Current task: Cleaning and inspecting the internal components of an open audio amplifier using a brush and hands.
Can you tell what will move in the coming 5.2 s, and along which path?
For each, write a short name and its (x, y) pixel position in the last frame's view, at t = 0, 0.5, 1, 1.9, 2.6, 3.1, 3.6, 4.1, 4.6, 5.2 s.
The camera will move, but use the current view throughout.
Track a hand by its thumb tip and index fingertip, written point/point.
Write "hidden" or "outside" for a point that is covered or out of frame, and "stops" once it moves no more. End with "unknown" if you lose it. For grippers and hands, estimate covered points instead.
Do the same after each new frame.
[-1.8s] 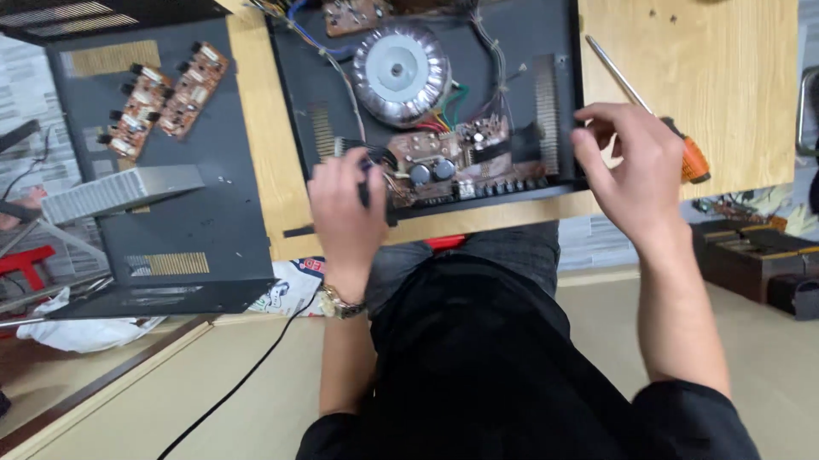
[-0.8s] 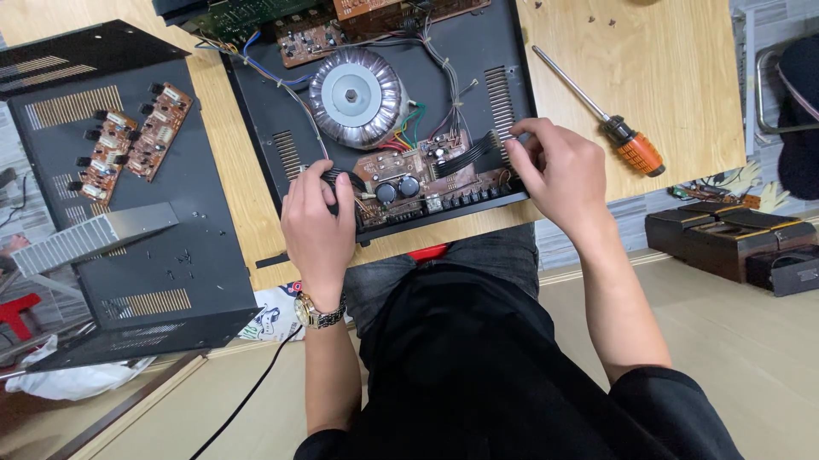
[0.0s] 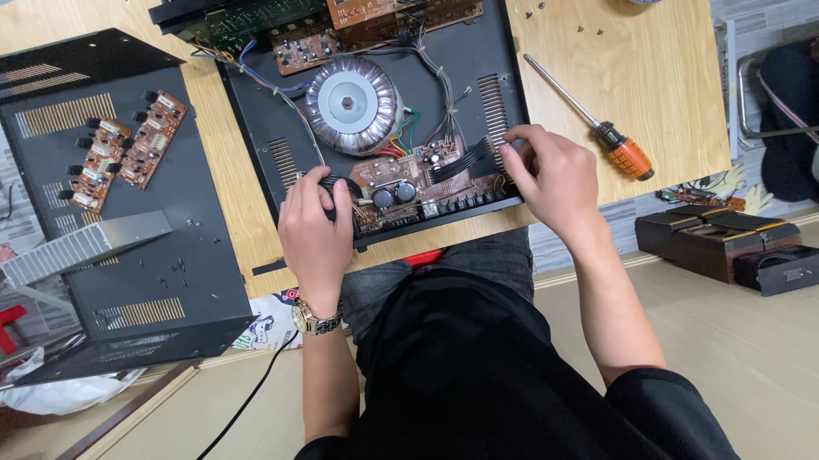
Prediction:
right hand: (507, 147)/(508, 141) (506, 146)/(508, 142) (507, 146)/(508, 141) (480, 156)/(484, 144) (478, 157)/(483, 147) (478, 157)/(483, 146) (477, 158)/(484, 146) (483, 160)/(486, 150) (593, 117)/(594, 110) (585, 144)/(605, 124)

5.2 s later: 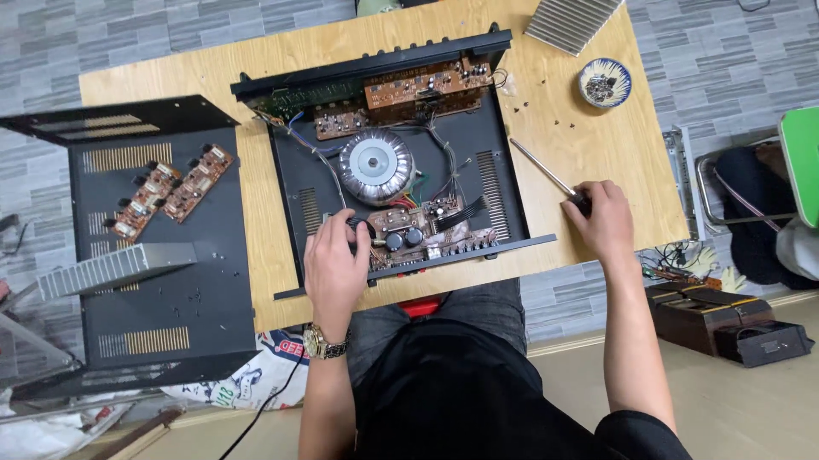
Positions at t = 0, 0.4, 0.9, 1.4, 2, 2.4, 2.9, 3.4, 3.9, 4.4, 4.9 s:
small white-handled brush: hidden hidden (524, 193) (556, 147) (477, 103) (479, 116) (499, 110) (475, 101) (520, 111) (500, 98) (480, 104)
right hand: (565, 204)/(581, 188) (535, 171)/(543, 159) (527, 200)/(536, 197) (568, 173)/(566, 166) (488, 112)/(490, 109) (492, 123)/(488, 117) (508, 120)/(506, 113) (483, 109)/(483, 102) (533, 124)/(530, 118) (508, 109)/(507, 106) (491, 115)/(489, 110)

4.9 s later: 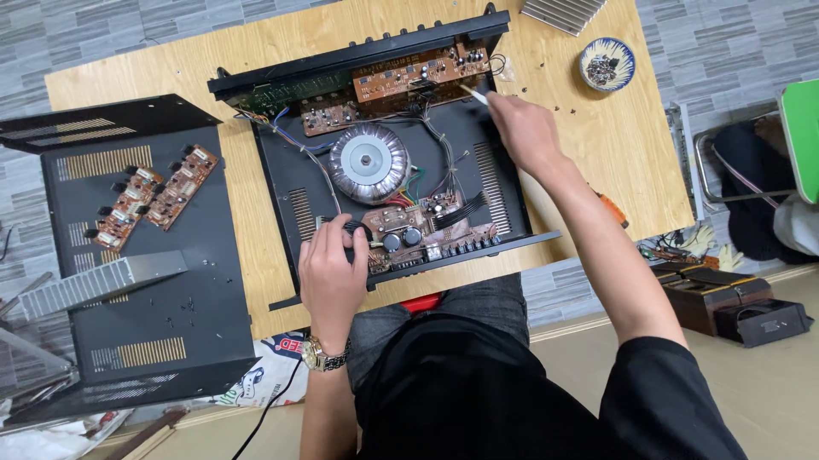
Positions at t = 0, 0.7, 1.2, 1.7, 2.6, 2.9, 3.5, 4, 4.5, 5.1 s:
small white-handled brush: (479, 97) (482, 104) (478, 109) (453, 99) (466, 96) (481, 112) (469, 101) (477, 102) (480, 106) (459, 94)
right hand: (490, 108)/(488, 103) (497, 113)/(494, 109) (491, 119)/(487, 113) (464, 106)/(462, 101) (477, 105)/(473, 100) (497, 123)/(493, 118) (482, 112)/(479, 107) (488, 111)/(487, 108) (492, 117)/(494, 117) (471, 104)/(472, 101)

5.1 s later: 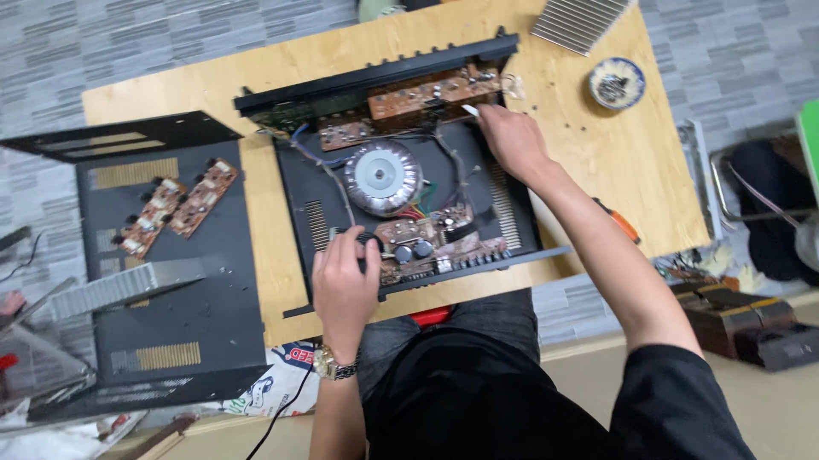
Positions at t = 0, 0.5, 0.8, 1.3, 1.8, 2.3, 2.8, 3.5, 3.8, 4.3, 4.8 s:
small white-handled brush: (471, 111) (476, 113) (493, 125) (463, 116) (511, 118) (477, 119) (490, 119) (484, 120) (492, 122) (481, 124) (455, 121)
right hand: (482, 120)/(483, 118) (489, 128)/(488, 121) (507, 138)/(506, 132) (475, 124)/(470, 118) (524, 132)/(521, 127) (489, 130)/(486, 123) (501, 129)/(499, 123) (496, 131)/(493, 126) (503, 132)/(502, 127) (493, 133)/(492, 129) (464, 132)/(468, 131)

